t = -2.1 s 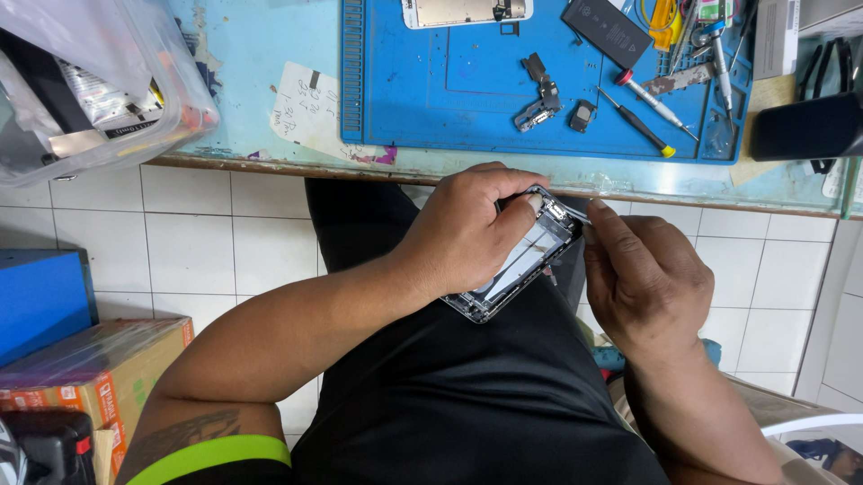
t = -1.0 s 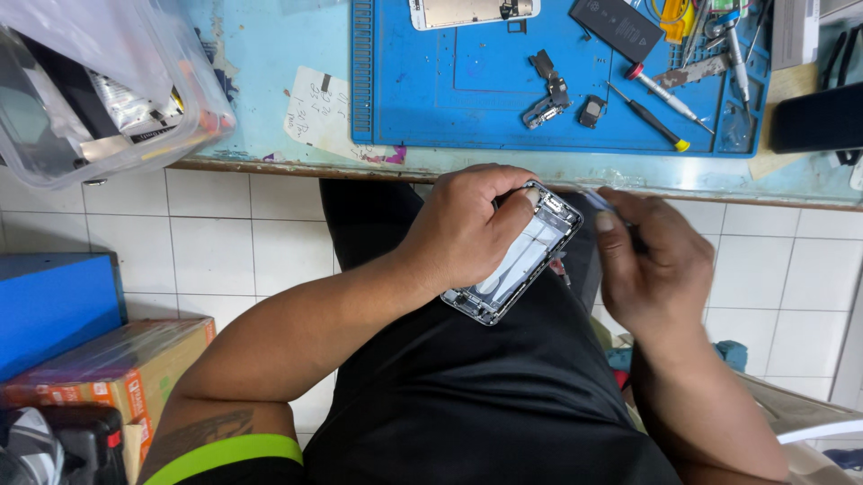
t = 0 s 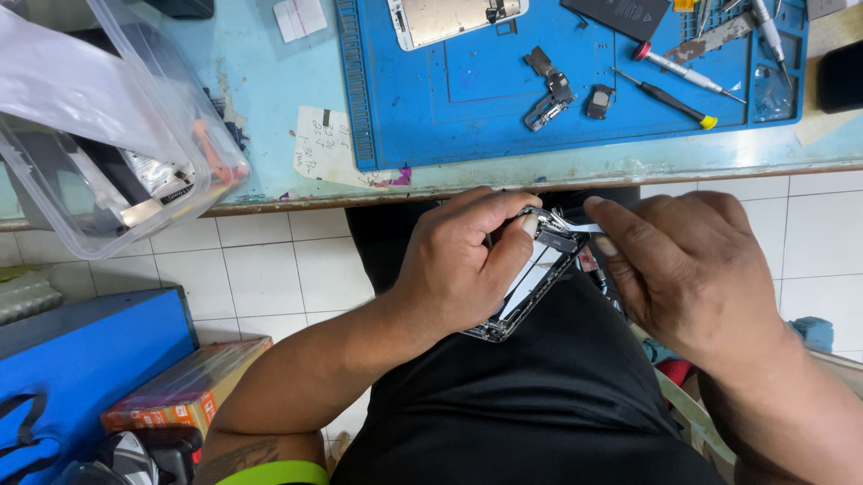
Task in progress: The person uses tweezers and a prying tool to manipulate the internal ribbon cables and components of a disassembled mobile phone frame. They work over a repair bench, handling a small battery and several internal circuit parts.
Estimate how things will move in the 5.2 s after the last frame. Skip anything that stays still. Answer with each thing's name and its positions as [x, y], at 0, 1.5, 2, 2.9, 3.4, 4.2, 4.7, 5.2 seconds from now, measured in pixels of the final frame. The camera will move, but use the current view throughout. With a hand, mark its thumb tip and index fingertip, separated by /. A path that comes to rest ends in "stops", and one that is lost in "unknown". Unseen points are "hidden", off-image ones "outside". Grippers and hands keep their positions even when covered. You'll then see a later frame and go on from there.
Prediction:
open phone frame: [523, 273] [517, 277] [530, 278] [525, 291] [544, 296] [520, 289] stops
curved metal tweezers: [607, 230] [587, 232] [620, 237] [589, 209] [587, 208] [584, 218] [582, 226] [584, 226]
left hand: [528, 224]/[536, 199] [524, 222]/[534, 201] [536, 232]/[544, 213] [526, 220]/[545, 209] [530, 231]/[556, 202] [523, 223]/[534, 220] [524, 222]/[533, 222] [524, 233]/[535, 235]
right hand: [602, 247]/[593, 202] [591, 243]/[582, 210] [608, 236]/[616, 213] [577, 218]/[567, 201] [578, 215]/[567, 204] [570, 229]/[567, 212] [567, 235]/[566, 218] [568, 237]/[570, 225]

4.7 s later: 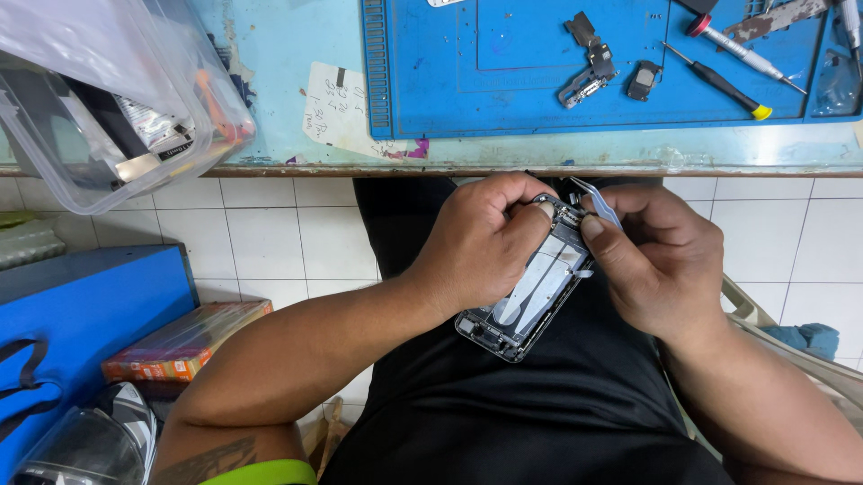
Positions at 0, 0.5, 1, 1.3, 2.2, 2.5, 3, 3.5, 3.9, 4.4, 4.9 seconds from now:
open phone frame: [531, 279] [531, 282] [523, 309] [527, 310] [530, 316] [531, 315] [530, 318] [527, 313] [528, 315] [523, 308] [522, 299]
curved metal tweezers: [610, 217] [611, 217] [616, 219] [622, 223] [605, 248] [607, 241] [601, 248] [612, 244] [617, 245] [600, 236] [620, 238]
left hand: [549, 208]/[557, 208] [548, 220]/[558, 223] [544, 255]/[575, 249] [544, 253]/[580, 239] [546, 260]/[578, 230] [556, 255]/[584, 246] [553, 261]/[577, 246] [545, 262]/[591, 235] [551, 261]/[585, 236] [532, 255]/[569, 233] [535, 245]/[549, 223]
right hand: [592, 225]/[593, 207] [593, 228]/[596, 215] [588, 236]/[576, 225] [590, 240]/[576, 226] [570, 244]/[579, 232] [570, 244]/[573, 235] [572, 252]/[579, 232] [577, 246]/[584, 231] [584, 255]/[582, 235] [575, 245]/[584, 228] [592, 261]/[582, 239]

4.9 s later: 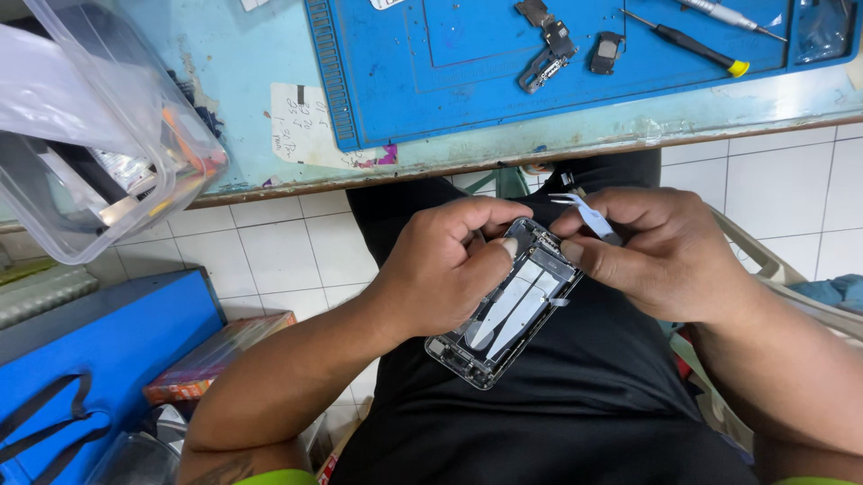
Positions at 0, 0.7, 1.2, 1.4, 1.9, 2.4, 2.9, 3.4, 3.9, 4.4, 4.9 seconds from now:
curved metal tweezers: [603, 226] [592, 224] [584, 229] [585, 232] [607, 219] [592, 210] [598, 210] [589, 248] [581, 242] [578, 239] [580, 248]
left hand: [509, 247]/[524, 220] [524, 233]/[522, 230] [535, 246]/[535, 235] [533, 247]/[536, 234] [514, 226]/[511, 221] [523, 230]/[524, 199] [527, 244]/[534, 218] [514, 236]/[523, 201] stops
right hand: [575, 254]/[563, 231] [564, 246]/[554, 228] [558, 246]/[552, 236] [558, 242]/[554, 240] [587, 241]/[569, 225] [565, 229]/[550, 220] [573, 234]/[554, 223] [583, 251]/[578, 217] [585, 255]/[567, 218] [573, 254]/[560, 219] [581, 256]/[569, 227]

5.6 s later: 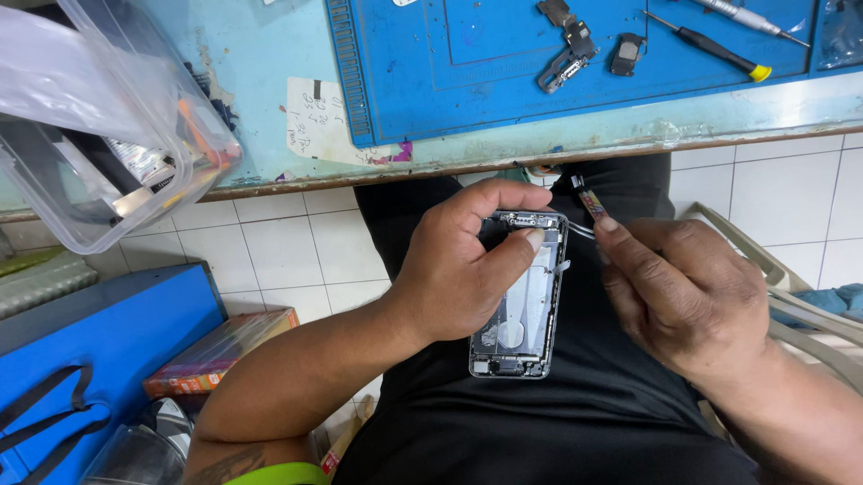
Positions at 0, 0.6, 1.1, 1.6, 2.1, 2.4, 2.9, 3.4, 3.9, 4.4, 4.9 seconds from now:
curved metal tweezers: [610, 242] [612, 244] [613, 251] [622, 245] [627, 242] [626, 245] [623, 244] [624, 240] [628, 244] stops
left hand: [537, 235]/[545, 199] [538, 234]/[546, 201] [540, 236]/[548, 205] [542, 246]/[558, 217] [543, 238]/[552, 204] [545, 235]/[553, 201] [545, 233]/[554, 202] stops
right hand: [609, 245]/[603, 221] [608, 254]/[605, 220] [606, 257]/[611, 228] [620, 263]/[619, 219] [622, 248]/[625, 214] [626, 255]/[625, 214] [614, 255]/[611, 215] [620, 251]/[611, 218] [622, 253]/[620, 213] [621, 262]/[615, 213] [619, 255]/[611, 221]

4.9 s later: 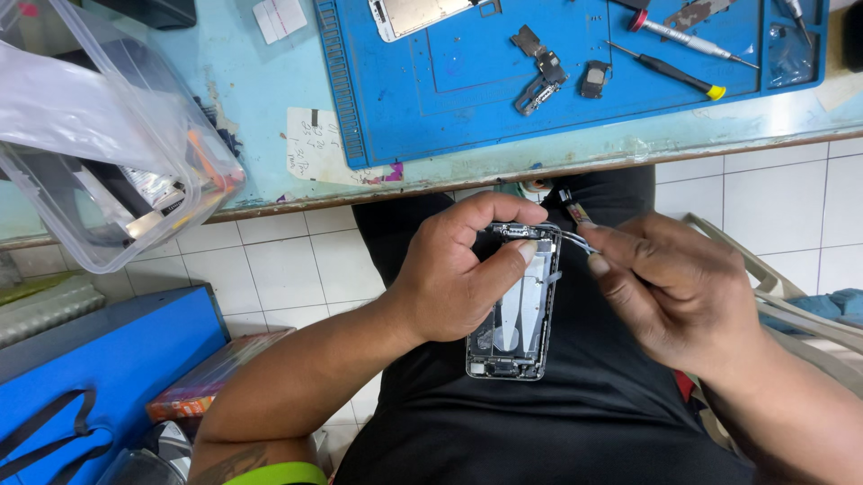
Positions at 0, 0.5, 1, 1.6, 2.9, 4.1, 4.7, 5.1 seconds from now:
open phone frame: [512, 300] [514, 303] [515, 305] [512, 300] [502, 288] [502, 293] [500, 289] [496, 287]
curved metal tweezers: [601, 256] [604, 262] [608, 261] [604, 257] [593, 241] [586, 235] [598, 237] [593, 238]
left hand: [529, 249]/[539, 218] [528, 254]/[542, 223] [531, 259]/[545, 225] [528, 251]/[542, 223] [514, 229]/[522, 204] stops
right hand: [597, 264]/[587, 232] [602, 275]/[592, 235] [603, 270]/[597, 235] [603, 270]/[592, 230] [592, 244]/[585, 213] [585, 233]/[578, 209] [593, 228]/[578, 203] [589, 239]/[573, 207]

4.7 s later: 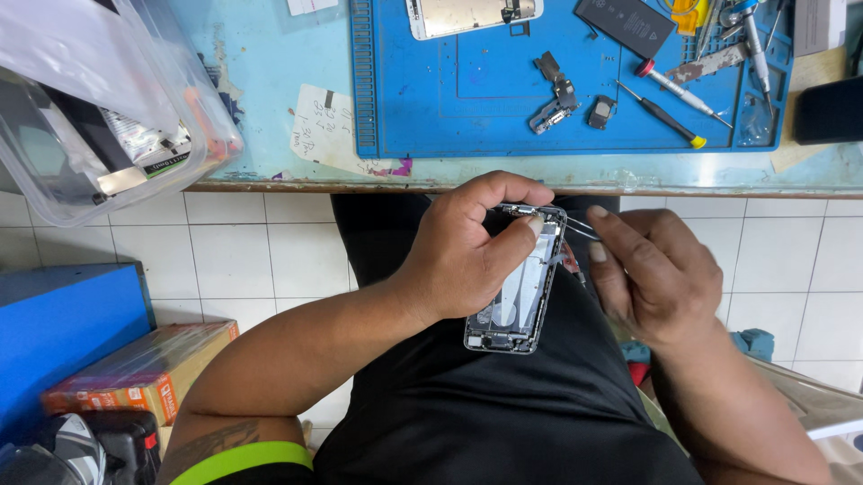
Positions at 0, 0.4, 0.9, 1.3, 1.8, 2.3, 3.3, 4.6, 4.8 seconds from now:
curved metal tweezers: [605, 241] [602, 241] [601, 239] [600, 241] [609, 248] [630, 245] [585, 247] stops
right hand: [598, 234]/[596, 208] [593, 244]/[592, 211] [595, 239]/[590, 211] [591, 246]/[593, 208] [584, 254]/[584, 221] [575, 250]/[595, 222] [562, 238]/[574, 225] [568, 247]/[582, 230] [560, 247]/[576, 229]

